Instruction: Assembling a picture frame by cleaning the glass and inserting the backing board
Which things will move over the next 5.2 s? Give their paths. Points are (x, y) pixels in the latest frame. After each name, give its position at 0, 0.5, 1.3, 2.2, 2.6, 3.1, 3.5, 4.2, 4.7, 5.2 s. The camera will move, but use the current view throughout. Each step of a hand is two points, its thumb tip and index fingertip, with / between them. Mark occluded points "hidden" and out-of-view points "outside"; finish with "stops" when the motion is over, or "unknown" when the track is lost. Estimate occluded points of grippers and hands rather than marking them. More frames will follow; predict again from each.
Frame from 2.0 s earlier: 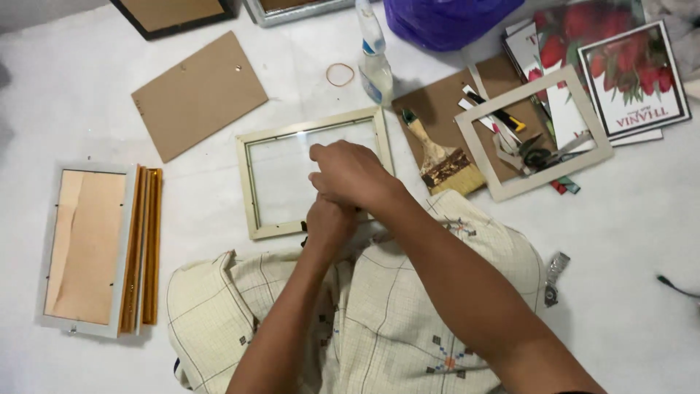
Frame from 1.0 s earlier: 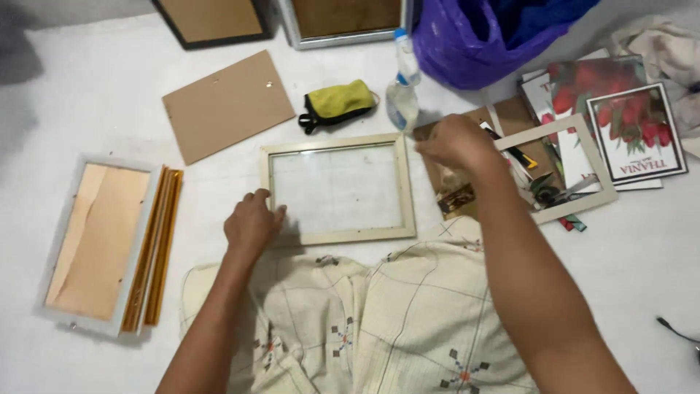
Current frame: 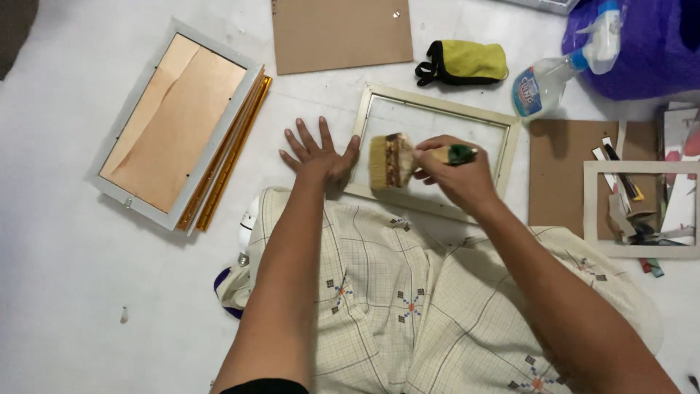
wide paintbrush with green-tipped handle: (409, 159) (540, 179) (484, 149) (417, 154) (398, 119) (471, 173) (487, 174) (539, 133) (482, 155) (559, 194)
left hand: (358, 136)/(320, 121) (366, 144)/(320, 121) (372, 162)/(321, 121) (372, 172)/(322, 120) (372, 175)/(321, 120) (372, 173)/(321, 120) (375, 174)/(322, 120) stops
right hand: (417, 157)/(423, 151) (544, 165)/(550, 174) (488, 148)/(484, 145) (429, 143)/(419, 143) (400, 112)/(401, 107) (485, 174)/(484, 165) (501, 167)/(500, 160) (544, 116)/(548, 126) (505, 148)/(498, 144) (552, 156)/(563, 159)

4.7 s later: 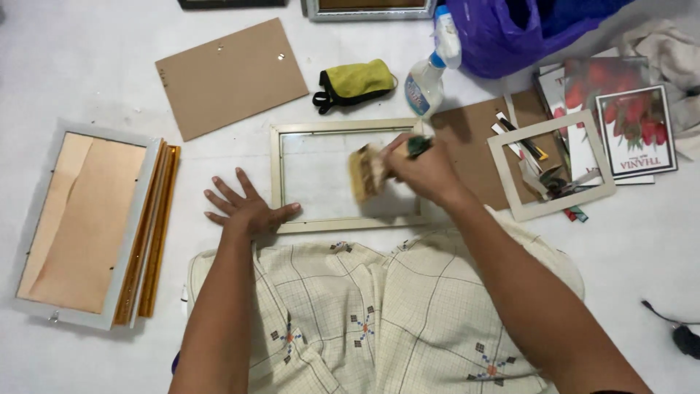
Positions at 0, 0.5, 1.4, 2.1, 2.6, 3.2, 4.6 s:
wide paintbrush with green-tipped handle: (382, 165) (468, 179) (502, 200) stops
large tulip print sheet with plain back: (587, 98) (587, 98) (606, 89) (586, 94) (588, 93) (564, 96) outside
small black-bordered tulip print: (635, 131) (635, 131) (635, 131) (625, 128) (630, 131) (616, 134) (616, 134)
large white THANIA tulip print: hidden hidden hidden (549, 87) (562, 95) hidden (537, 111)
left hand: (301, 206)/(237, 171) (299, 204)/(236, 170) (302, 203)/(240, 170) (301, 203)/(240, 170) (298, 207)/(240, 173) (301, 204)/(240, 171) (282, 159)/(257, 150)
right hand: (391, 156)/(387, 154) (439, 150)/(452, 149) (564, 108)/(576, 106) (555, 118)/(564, 118) (579, 116)/(580, 111) (521, 124)/(533, 124) outside

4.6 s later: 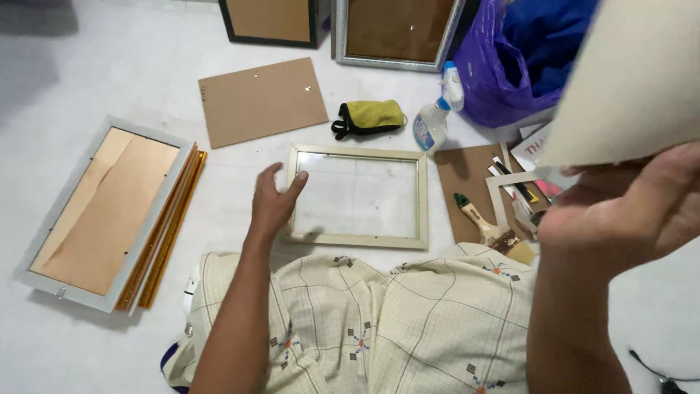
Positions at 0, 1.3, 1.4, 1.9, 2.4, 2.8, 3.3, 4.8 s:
large tulip print sheet with plain back: (634, 82) (353, 165) (356, 172) (360, 202) (358, 204) (358, 205) (355, 203) (352, 202)
left hand: (302, 176)/(279, 167) (289, 169)/(278, 146) (293, 172)/(285, 153) (298, 192)/(294, 177) (302, 198)/(282, 190) (298, 200)/(282, 192) (300, 202)/(281, 189) (291, 199)/(276, 198)
right hand: (686, 154)/(666, 133) (411, 176)/(429, 148) (419, 189)/(423, 178) (425, 216)/(434, 218) (417, 213)/(434, 208) (410, 214)/(427, 205) (409, 220)/(433, 199) (407, 206)/(424, 193)

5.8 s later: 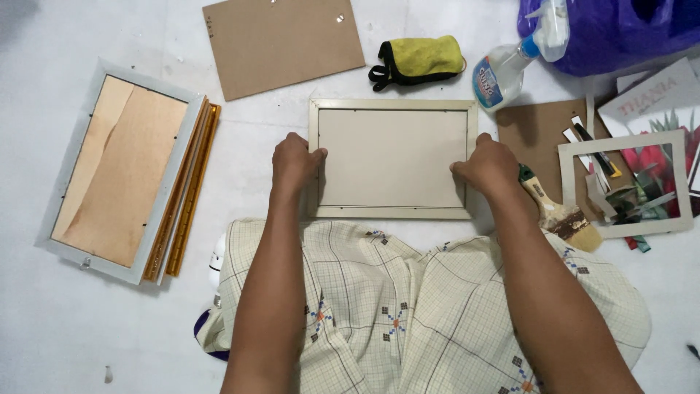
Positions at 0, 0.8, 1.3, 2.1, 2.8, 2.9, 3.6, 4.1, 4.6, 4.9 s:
brown backing board with metal hangers: (283, 44) (283, 44) (283, 44) (284, 31) (299, 20) (329, 50) (407, 145) stops
left hand: (323, 155)/(306, 152) (323, 154)/(306, 152) (280, 86)/(243, 86) (276, 84)/(212, 83) (216, 45)/(217, 53) (234, 78)/(235, 83) (340, 166)/(330, 156) (343, 173)/(336, 162) (342, 174)/(330, 157) (343, 177)/(324, 155)
right hand: (458, 166)/(480, 150) (459, 165)/(481, 149) (458, 166)/(479, 151) (456, 164)/(481, 154) (470, 118)/(490, 110) (487, 103)/(485, 106) (466, 166)/(490, 149) (470, 167)/(488, 141) (467, 169)/(486, 144) (460, 173)/(484, 140)

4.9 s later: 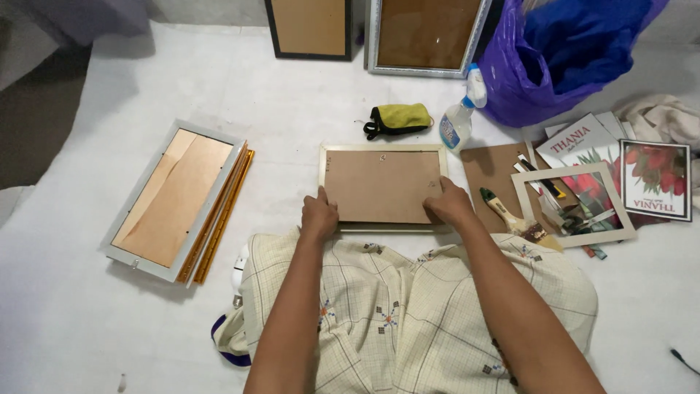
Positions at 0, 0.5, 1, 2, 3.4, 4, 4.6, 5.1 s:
left hand: (334, 204)/(321, 190) (333, 203)/(323, 189) (328, 199)/(323, 186) (331, 205)/(325, 196) (320, 181)/(312, 171) (317, 180)/(313, 176) (325, 178)/(314, 176) (324, 178)/(314, 176)
right hand: (425, 203)/(442, 181) (424, 205)/(438, 182) (427, 206)/(440, 187) (426, 225)/(442, 188) (424, 195)/(438, 178) (414, 201)/(426, 189) stops

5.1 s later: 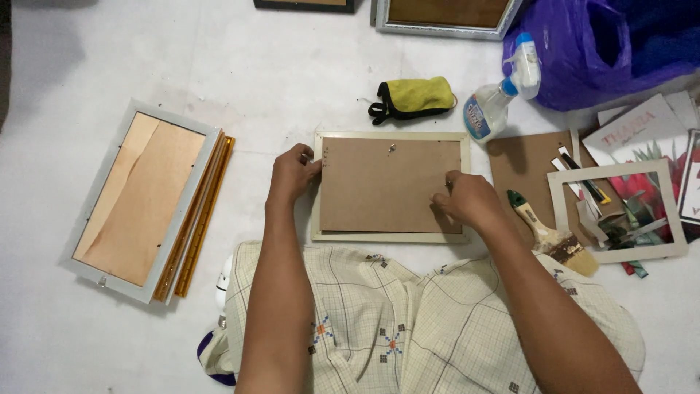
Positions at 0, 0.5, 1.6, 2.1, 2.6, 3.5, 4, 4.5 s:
left hand: (324, 164)/(311, 159) (322, 159)/(310, 158) (333, 162)/(322, 143) (321, 162)/(325, 148) (315, 162)/(323, 149) (326, 155)/(326, 151) (324, 149)/(326, 156) (321, 145)/(324, 155)
right hand: (438, 198)/(449, 182) (437, 199)/(448, 182) (435, 202)/(446, 192) (374, 134)/(365, 127) (344, 143)/(344, 132) (462, 195)/(470, 191) (467, 191)/(472, 186) (452, 196)/(459, 193)

